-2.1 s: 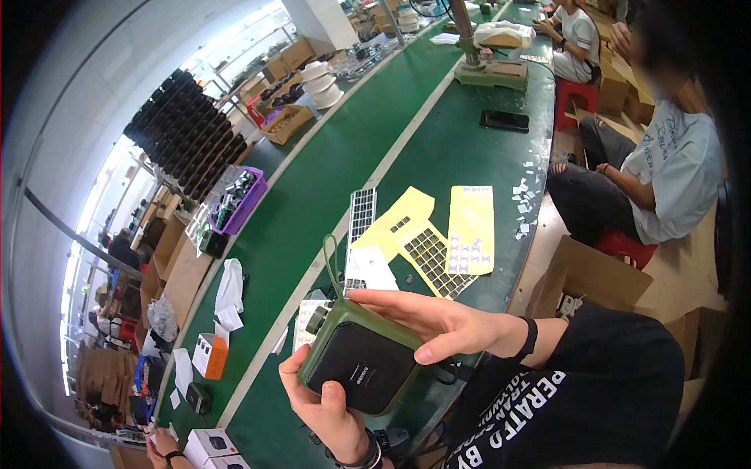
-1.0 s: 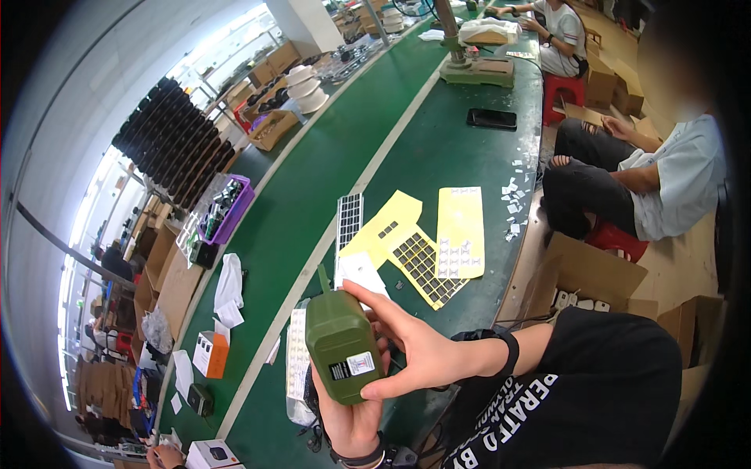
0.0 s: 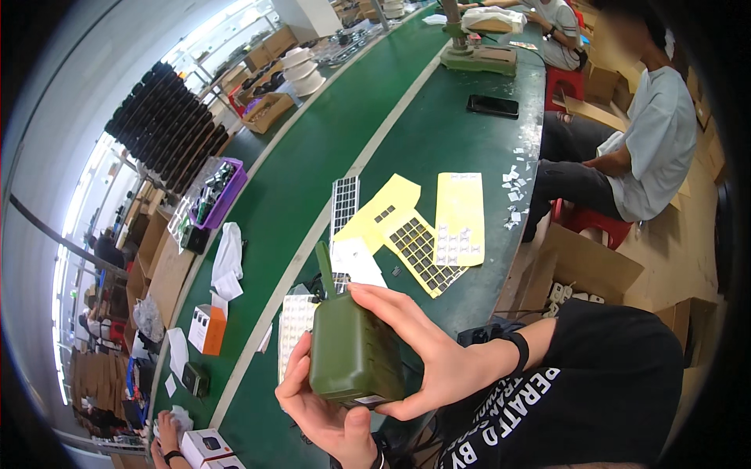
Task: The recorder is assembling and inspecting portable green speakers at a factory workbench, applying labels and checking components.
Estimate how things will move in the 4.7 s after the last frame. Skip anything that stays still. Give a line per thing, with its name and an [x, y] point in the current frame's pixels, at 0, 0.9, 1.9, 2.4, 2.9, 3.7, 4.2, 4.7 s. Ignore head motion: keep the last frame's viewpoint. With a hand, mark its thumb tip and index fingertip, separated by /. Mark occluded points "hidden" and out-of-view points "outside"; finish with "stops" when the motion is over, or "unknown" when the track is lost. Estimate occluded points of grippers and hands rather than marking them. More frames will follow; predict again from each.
green portable speaker with strap: [354, 352] [338, 345] [303, 184] [323, 154] stops
green portable speaker with strap: [195, 380] [195, 380] [195, 380] [195, 380] [158, 382] [213, 392] [308, 406] [247, 410]
left hand: [359, 409]/[296, 353] [307, 383]/[301, 333] [168, 466]/[158, 453] outside [223, 464]/[200, 452] [316, 362]/[223, 366] [365, 432]/[266, 410] [228, 408]/[242, 367]
right hand: [384, 404]/[360, 291] [385, 396]/[359, 288] [305, 197]/[307, 172] [231, 333]/[219, 316] [236, 350]/[206, 334] [291, 404]/[261, 331] [352, 427]/[305, 339] [345, 419]/[282, 327]

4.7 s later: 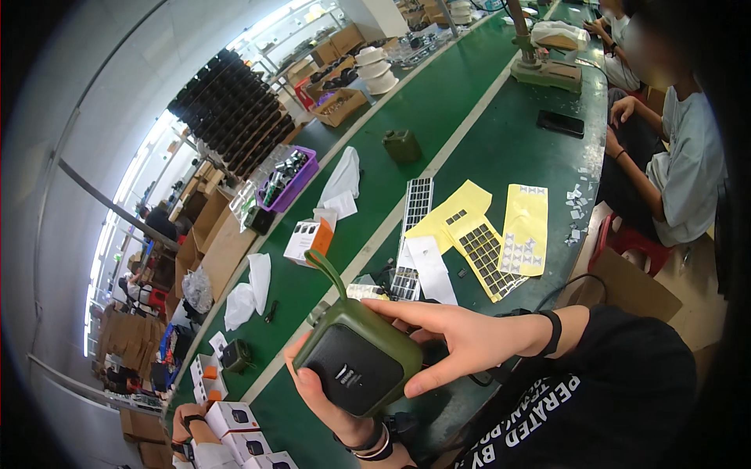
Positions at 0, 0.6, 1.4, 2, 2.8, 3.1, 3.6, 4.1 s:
green portable speaker with strap: [357, 359] [347, 343] [370, 320] [454, 181] [496, 152] [496, 152] hidden hidden
green portable speaker with strap: [236, 355] [236, 355] [236, 355] [236, 355] [236, 355] [244, 326] [264, 332] [572, 439]
left hand: [296, 373]/[312, 337] [313, 370]/[322, 328] [326, 375]/[331, 327] [303, 393]/[248, 351] outside/[187, 465] outside [233, 394]/[217, 368] [355, 363]/[376, 317]
right hand: [412, 395]/[365, 301] [387, 397]/[354, 295] [393, 366]/[382, 261] [454, 193]/[464, 157] [299, 333]/[307, 322] [289, 337]/[288, 330] [270, 260]/[275, 270] [400, 260]/[406, 290]

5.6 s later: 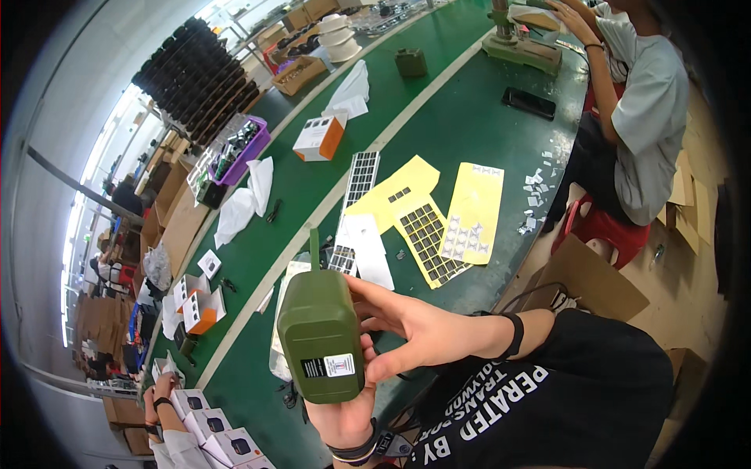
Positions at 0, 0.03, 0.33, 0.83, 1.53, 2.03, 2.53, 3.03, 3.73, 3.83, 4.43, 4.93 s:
green portable speaker with strap: [320, 337] [323, 333] [344, 326] [336, 346] [454, 134] [510, 116] stops
green portable speaker with strap: [185, 341] [185, 341] [185, 341] [185, 341] [185, 341] [185, 341] [185, 341] [184, 321] [334, 353] [336, 369] [400, 409] [363, 368]
left hand: [287, 357]/[321, 323] [289, 357]/[320, 322] [293, 350]/[320, 311] [318, 406]/[320, 333] [329, 379]/[303, 340] [172, 369]/[167, 354] [196, 315]/[194, 317] [193, 310]/[193, 310] [332, 367]/[307, 359] [350, 381]/[326, 363] [305, 383]/[287, 368] [280, 356]/[262, 314]
right hand: [368, 378]/[332, 277] [366, 378]/[333, 278] [365, 389]/[331, 289] [366, 391]/[331, 289] [460, 145]/[474, 118] [500, 139]/[515, 109] [532, 197]/[526, 185] [504, 185]/[497, 177] [345, 393]/[327, 302] [365, 405]/[318, 328] [377, 376]/[352, 427] [399, 363]/[355, 297]

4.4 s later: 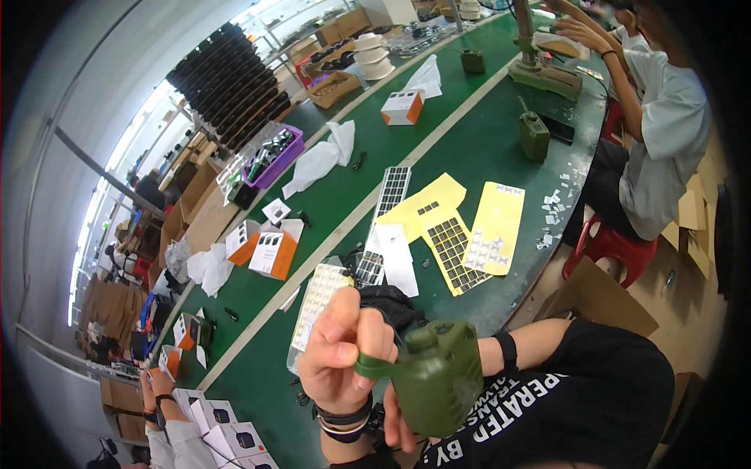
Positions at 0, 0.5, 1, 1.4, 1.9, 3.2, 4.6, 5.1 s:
green portable speaker with strap: [437, 378] [404, 340] [401, 314] [385, 313] [359, 314] [411, 306] [370, 149] [370, 149]
left hand: [351, 348]/[335, 334] [325, 327]/[306, 292] [394, 361]/[321, 334] [311, 347]/[306, 313] [309, 335]/[343, 305] [326, 383]/[339, 321] [217, 414]/[197, 403] [234, 294]/[231, 301]
right hand: [406, 360]/[376, 412] [433, 341]/[392, 286] [417, 333]/[405, 276] [409, 354]/[379, 288] [395, 371]/[377, 269] [409, 369]/[387, 282] [399, 174]/[391, 142] [506, 236]/[498, 202]

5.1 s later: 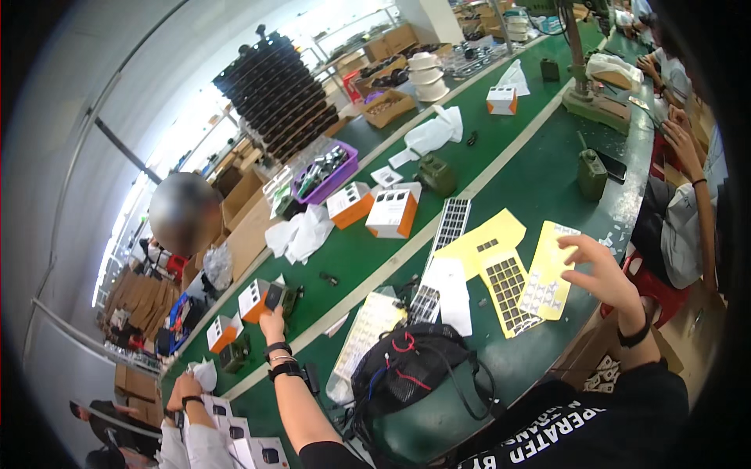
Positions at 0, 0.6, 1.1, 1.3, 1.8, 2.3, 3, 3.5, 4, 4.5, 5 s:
green portable speaker with strap: [282, 299] [286, 296] outside [462, 456] [451, 426] [463, 407] [457, 410] [442, 366] [429, 405] [432, 404] [433, 387]
left hand: [285, 300]/[280, 306] [292, 270]/[295, 273] [396, 344]/[405, 359] [435, 376]/[422, 389] [362, 418]/[380, 420] [432, 426]/[393, 370] [415, 431]/[383, 383] [402, 411]/[388, 364] [347, 410]/[376, 369] [375, 426]/[381, 376] [378, 379]/[429, 358]
right hand: [569, 275]/[566, 242] [592, 255]/[585, 236] [505, 308]/[479, 314] [508, 371]/[479, 376] [459, 442]/[437, 380] [468, 427]/[458, 359] [467, 432]/[454, 378] [452, 403]/[456, 345] [455, 450]/[453, 378] [466, 444]/[446, 355] [457, 417]/[448, 340]

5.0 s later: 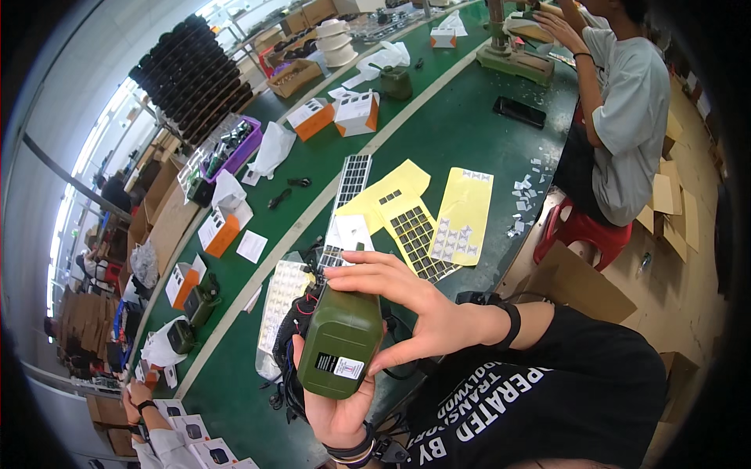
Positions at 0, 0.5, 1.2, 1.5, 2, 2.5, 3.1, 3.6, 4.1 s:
green portable speaker with strap: [340, 340] [361, 335] [498, 114] [488, 116] stops
green portable speaker with strap: [201, 303] [201, 303] [201, 303] [201, 303] [216, 294] [299, 301] [373, 345] [372, 325] [373, 256]
left hand: [291, 342]/[336, 311] [330, 346]/[320, 314] [189, 341]/[177, 326] [170, 308]/[164, 318] [220, 286]/[195, 307] [236, 288]/[288, 271] [299, 305]/[370, 296] [304, 302]/[384, 287] [419, 340]/[366, 288]
right hand: [373, 370]/[340, 285] [387, 312]/[365, 304] [493, 131]/[509, 114] [509, 147]/[530, 124] [555, 184]/[561, 167] [417, 251]/[394, 193] [416, 330]/[376, 280] [423, 273]/[364, 225] [414, 251]/[381, 201]

